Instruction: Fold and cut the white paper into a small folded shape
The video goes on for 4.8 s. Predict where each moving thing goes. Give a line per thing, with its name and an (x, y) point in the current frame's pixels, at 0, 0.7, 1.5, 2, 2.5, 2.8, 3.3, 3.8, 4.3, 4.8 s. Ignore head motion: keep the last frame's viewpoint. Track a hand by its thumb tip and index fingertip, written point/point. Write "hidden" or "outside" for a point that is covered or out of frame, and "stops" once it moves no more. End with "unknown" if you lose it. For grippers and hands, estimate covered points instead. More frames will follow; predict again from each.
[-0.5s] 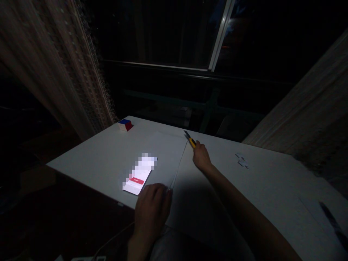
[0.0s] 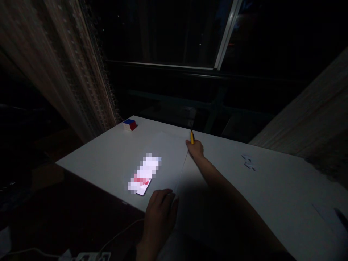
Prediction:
yellow utility knife: (192, 138) (188, 145) (185, 143) (187, 138) (196, 133) (213, 136) (248, 168) (271, 187) (297, 200) (294, 190)
white paper sheet: (167, 161) (167, 159) (168, 155) (170, 151) (180, 145) (196, 145) (229, 188) (232, 194) stops
left hand: (176, 202)/(177, 196) (174, 206)/(178, 202) (175, 209)/(180, 199) (174, 210)/(179, 200) (174, 210)/(179, 201) (174, 211)/(179, 200) (216, 200)/(215, 185) (223, 178)/(218, 165) (221, 176)/(218, 165) (223, 182)/(217, 166)
right hand: (187, 141)/(190, 144) (181, 148)/(185, 154) (181, 146)/(183, 148) (183, 142)/(186, 143) (194, 135)/(197, 137) (207, 138)/(209, 140) (238, 171)/(240, 172) (264, 189)/(265, 186) (291, 200)/(299, 205) (278, 190)/(280, 184)

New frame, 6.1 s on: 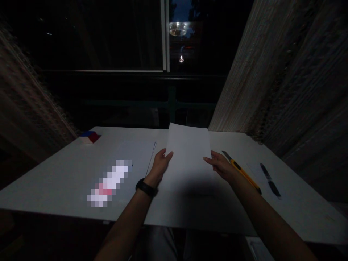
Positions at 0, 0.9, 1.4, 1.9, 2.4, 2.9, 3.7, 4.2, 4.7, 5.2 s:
white paper sheet: (189, 158) (190, 158) (195, 156) (198, 168) (195, 162) (193, 152) (188, 160) (194, 165) (195, 190) (192, 188)
left hand: (173, 152)/(173, 151) (177, 156)/(174, 156) (175, 155)/(174, 153) (178, 160)/(178, 155) (174, 159)/(175, 154) (173, 154)/(174, 148) (166, 147)/(169, 149) (176, 154)/(171, 150) (186, 173)/(184, 160) (182, 160)/(178, 153)
right hand: (204, 159)/(201, 154) (205, 163)/(202, 156) (207, 163)/(205, 157) (209, 164)/(204, 156) (208, 164)/(205, 155) (208, 161)/(207, 156) (207, 161)/(205, 157) (224, 165)/(206, 150) (197, 166)/(194, 154) (198, 159)/(199, 158)

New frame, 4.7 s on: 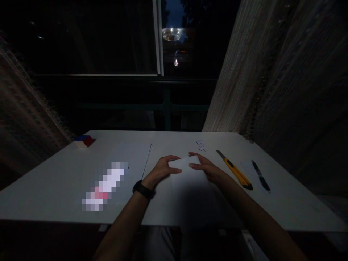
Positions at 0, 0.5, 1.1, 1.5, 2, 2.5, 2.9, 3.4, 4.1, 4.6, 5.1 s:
white paper sheet: (191, 188) (188, 187) (189, 188) (190, 188) (191, 188) (191, 189) (191, 189) (191, 189) (190, 185) (190, 182) (189, 205)
left hand: (182, 172)/(180, 160) (178, 161)/(174, 154) (177, 160)/(174, 155) (178, 160)/(176, 157) (178, 159)/(176, 158) (179, 161)/(176, 158) (178, 160)/(176, 158) (178, 160)/(176, 158) (173, 157)/(171, 156) (173, 155)/(171, 153) (185, 168)/(183, 165)
right hand: (192, 166)/(190, 154) (193, 159)/(194, 157) (193, 160)/(194, 158) (194, 160)/(194, 158) (193, 161)/(194, 158) (194, 160)/(193, 158) (194, 160)/(193, 159) (194, 160)/(193, 158) (193, 160)/(194, 151) (190, 164)/(196, 146) (189, 170)/(189, 171)

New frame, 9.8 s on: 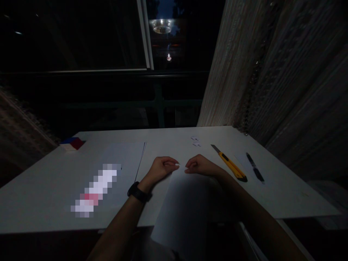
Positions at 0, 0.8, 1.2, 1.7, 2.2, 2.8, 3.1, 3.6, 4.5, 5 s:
white paper sheet: (182, 205) (183, 205) (184, 187) (187, 180) (188, 180) (190, 180) (191, 180) stops
left hand: (180, 168)/(179, 165) (181, 167)/(179, 166) (170, 156)/(169, 155) (167, 153)/(165, 152) (168, 155)/(167, 154) (171, 158)/(167, 153) stops
right hand: (185, 174)/(187, 172) (184, 172)/(186, 172) (188, 158)/(188, 151) (188, 158)/(190, 148) (188, 157)/(188, 148) (189, 156)/(187, 154) (188, 158)/(187, 154) (189, 158)/(187, 154) (190, 157)/(194, 140) (189, 158)/(191, 145)

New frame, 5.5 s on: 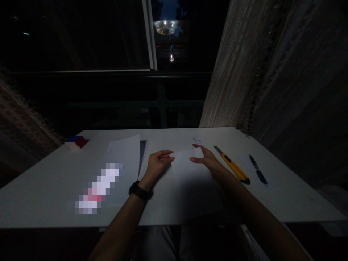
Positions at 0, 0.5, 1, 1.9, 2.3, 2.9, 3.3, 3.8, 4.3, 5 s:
right hand: (191, 159)/(193, 145) (192, 159)/(193, 145) (192, 159)/(193, 146) (192, 158)/(193, 146) (191, 158)/(192, 148) (192, 155)/(192, 155) (193, 150)/(197, 158) (194, 150)/(197, 157) (196, 149)/(198, 156) (193, 151)/(199, 160)

